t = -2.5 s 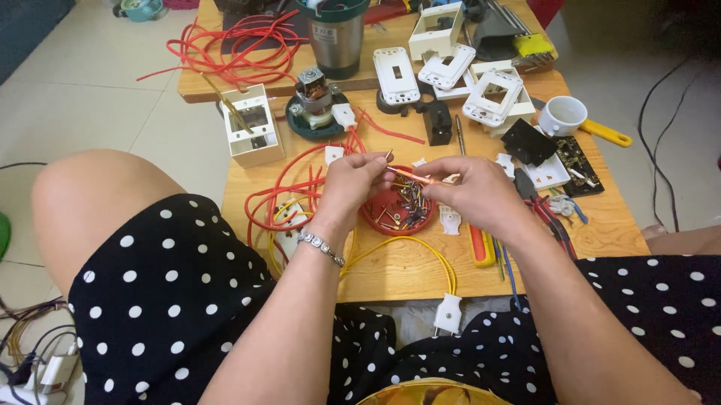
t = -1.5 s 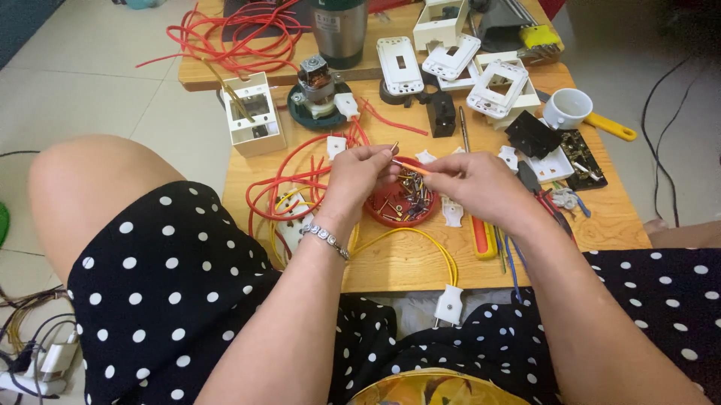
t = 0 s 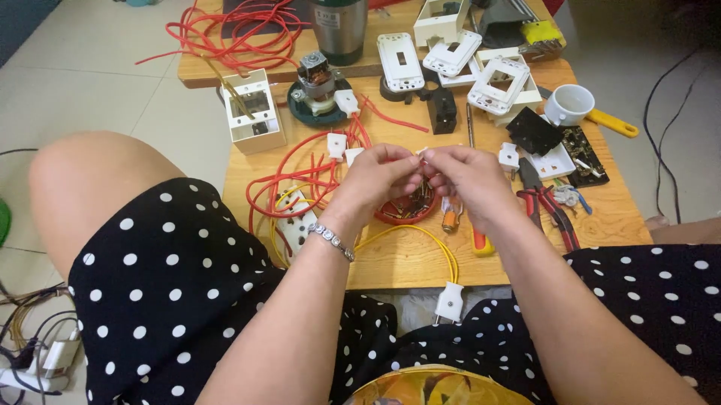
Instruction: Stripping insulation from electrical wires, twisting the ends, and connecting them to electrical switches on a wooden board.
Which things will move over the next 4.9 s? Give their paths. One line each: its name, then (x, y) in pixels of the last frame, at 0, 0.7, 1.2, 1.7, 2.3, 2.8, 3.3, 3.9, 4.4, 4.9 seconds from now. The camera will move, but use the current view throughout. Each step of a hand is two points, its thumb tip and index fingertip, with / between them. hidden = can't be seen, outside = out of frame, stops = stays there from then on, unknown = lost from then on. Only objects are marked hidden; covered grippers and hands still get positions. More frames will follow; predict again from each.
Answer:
brass plug pin: (421, 158) (420, 167) (421, 167) (420, 168) (417, 171) (394, 185) hidden hidden (418, 157) (410, 159)
red two-core wire: (295, 172) (262, 182) (258, 186) (290, 172) (283, 170) (285, 169) (286, 167) (281, 172) stops
yellow cable with white plugs: (358, 247) (358, 247) (358, 247) (358, 247) (352, 248) (365, 231) (370, 214) (373, 226) (371, 239) (374, 238)
white power strip: (295, 218) (305, 227) (314, 235) (320, 240) (295, 217) stops
left hand: (416, 157)/(411, 155) (322, 171)/(321, 168) (332, 180)/(331, 175) (333, 209)/(330, 220) (352, 182)/(338, 187) (374, 177)/(372, 170) (378, 167)/(375, 170) (357, 151)/(365, 159) (370, 174)/(371, 171) (375, 159)/(370, 149)
right hand: (430, 154)/(427, 158) (427, 159)/(427, 166) (427, 160)/(425, 166) (424, 164)/(423, 170) (421, 167)/(420, 173) (397, 174)/(397, 179) (370, 180)/(371, 185) (397, 171)/(401, 178) (426, 146)/(424, 153) (418, 147)/(417, 152)

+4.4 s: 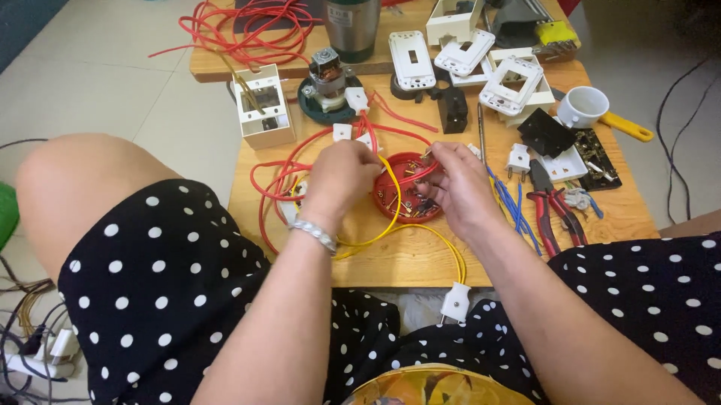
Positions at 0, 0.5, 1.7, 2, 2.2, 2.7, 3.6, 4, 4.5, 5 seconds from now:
brass plug pin: (427, 154) (419, 156) (437, 137) (438, 146) (431, 154) (435, 145) hidden hidden (432, 150) (429, 152)
left hand: (378, 170)/(378, 167) (383, 155)/(379, 145) (412, 162)/(413, 161) (391, 115)/(387, 111) (386, 126)/(378, 120) (409, 138)/(399, 133) (405, 156)/(408, 152) (410, 158)/(414, 157) (415, 164)/(423, 158) (412, 163)/(422, 156)
right hand: (435, 143)/(433, 150) (427, 144)/(426, 149) (451, 128)/(444, 131) (451, 136)/(443, 143) (437, 142)/(438, 139) (442, 131)/(439, 128) (426, 149)/(431, 141) (434, 143)/(437, 136) (437, 149)/(437, 141) (435, 155)/(433, 148)

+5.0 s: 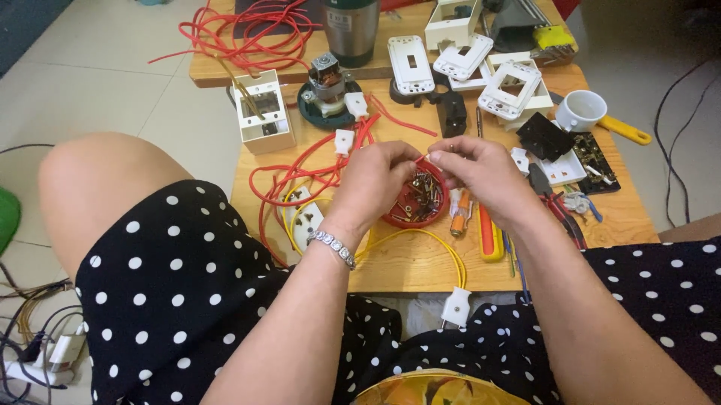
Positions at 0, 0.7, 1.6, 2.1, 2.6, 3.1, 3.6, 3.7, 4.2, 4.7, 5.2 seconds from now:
right hand: (434, 160)/(431, 152) (448, 145)/(449, 134) (444, 148)/(447, 136) (443, 150)/(445, 137) (442, 149)/(443, 138) (442, 147)/(442, 137) (442, 147)/(443, 139) (442, 146)/(443, 139) (439, 149)/(440, 141) (444, 150)/(440, 139) (446, 147)/(444, 137)

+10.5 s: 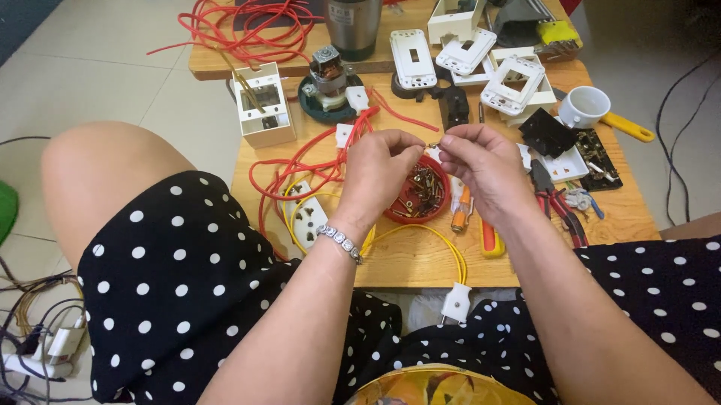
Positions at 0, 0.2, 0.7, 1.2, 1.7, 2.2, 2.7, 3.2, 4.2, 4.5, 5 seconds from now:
orange tester screwdriver: (462, 206) (462, 206) (462, 206) (462, 206) (462, 206) (462, 206) (462, 206) (461, 199) (445, 166) (444, 163) (451, 165)
brass plug pin: (435, 145) (434, 146) (433, 146) (433, 148) (430, 150) (430, 148) (425, 154) (419, 145) (396, 124) (395, 123) (403, 129)
left hand: (417, 155)/(423, 147) (417, 156)/(423, 149) (418, 156)/(424, 148) (418, 156)/(423, 150) (417, 158)/(421, 152) (421, 155)/(421, 154) (418, 157)/(415, 157) (412, 154)/(408, 156) (392, 132)/(390, 135) (391, 133)/(388, 136) (397, 136)/(397, 141)
right hand: (444, 139)/(449, 132) (443, 139)/(449, 133) (443, 139)/(448, 137) (441, 143)/(445, 136) (438, 148)/(440, 136) (437, 149)/(440, 135) (454, 154)/(455, 141) (454, 206)/(478, 230) (456, 172)/(450, 177) (455, 169)/(450, 174) (463, 165)/(454, 175)

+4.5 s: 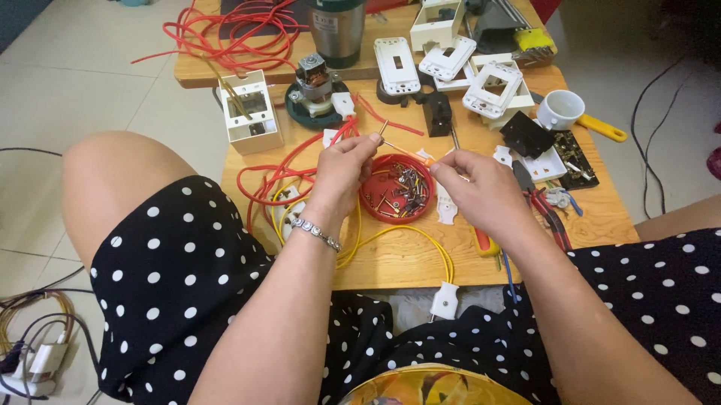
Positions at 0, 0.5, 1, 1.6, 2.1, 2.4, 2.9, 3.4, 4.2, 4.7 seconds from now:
orange tester screwdriver: (428, 163) (434, 166) (429, 169) (428, 168) (428, 168) (427, 172) (434, 176) (427, 166) (435, 178) (440, 184)
brass plug pin: (383, 127) (390, 133) (391, 134) (391, 132) (392, 136) (391, 133) (393, 134) (393, 136) stops
left hand: (379, 137)/(377, 140) (385, 140)/(385, 144) (389, 141)/(385, 145) (387, 139)/(384, 143) (388, 142)/(386, 146) (388, 141)/(386, 144) (389, 140)/(389, 143) (388, 144)/(385, 145) (391, 146)/(389, 148) (393, 146)/(392, 148)
right hand: (440, 170)/(436, 175) (447, 166)/(440, 176) (441, 178)/(435, 182) (439, 170)/(431, 184) (437, 170)/(431, 184) (430, 160)/(426, 179) stops

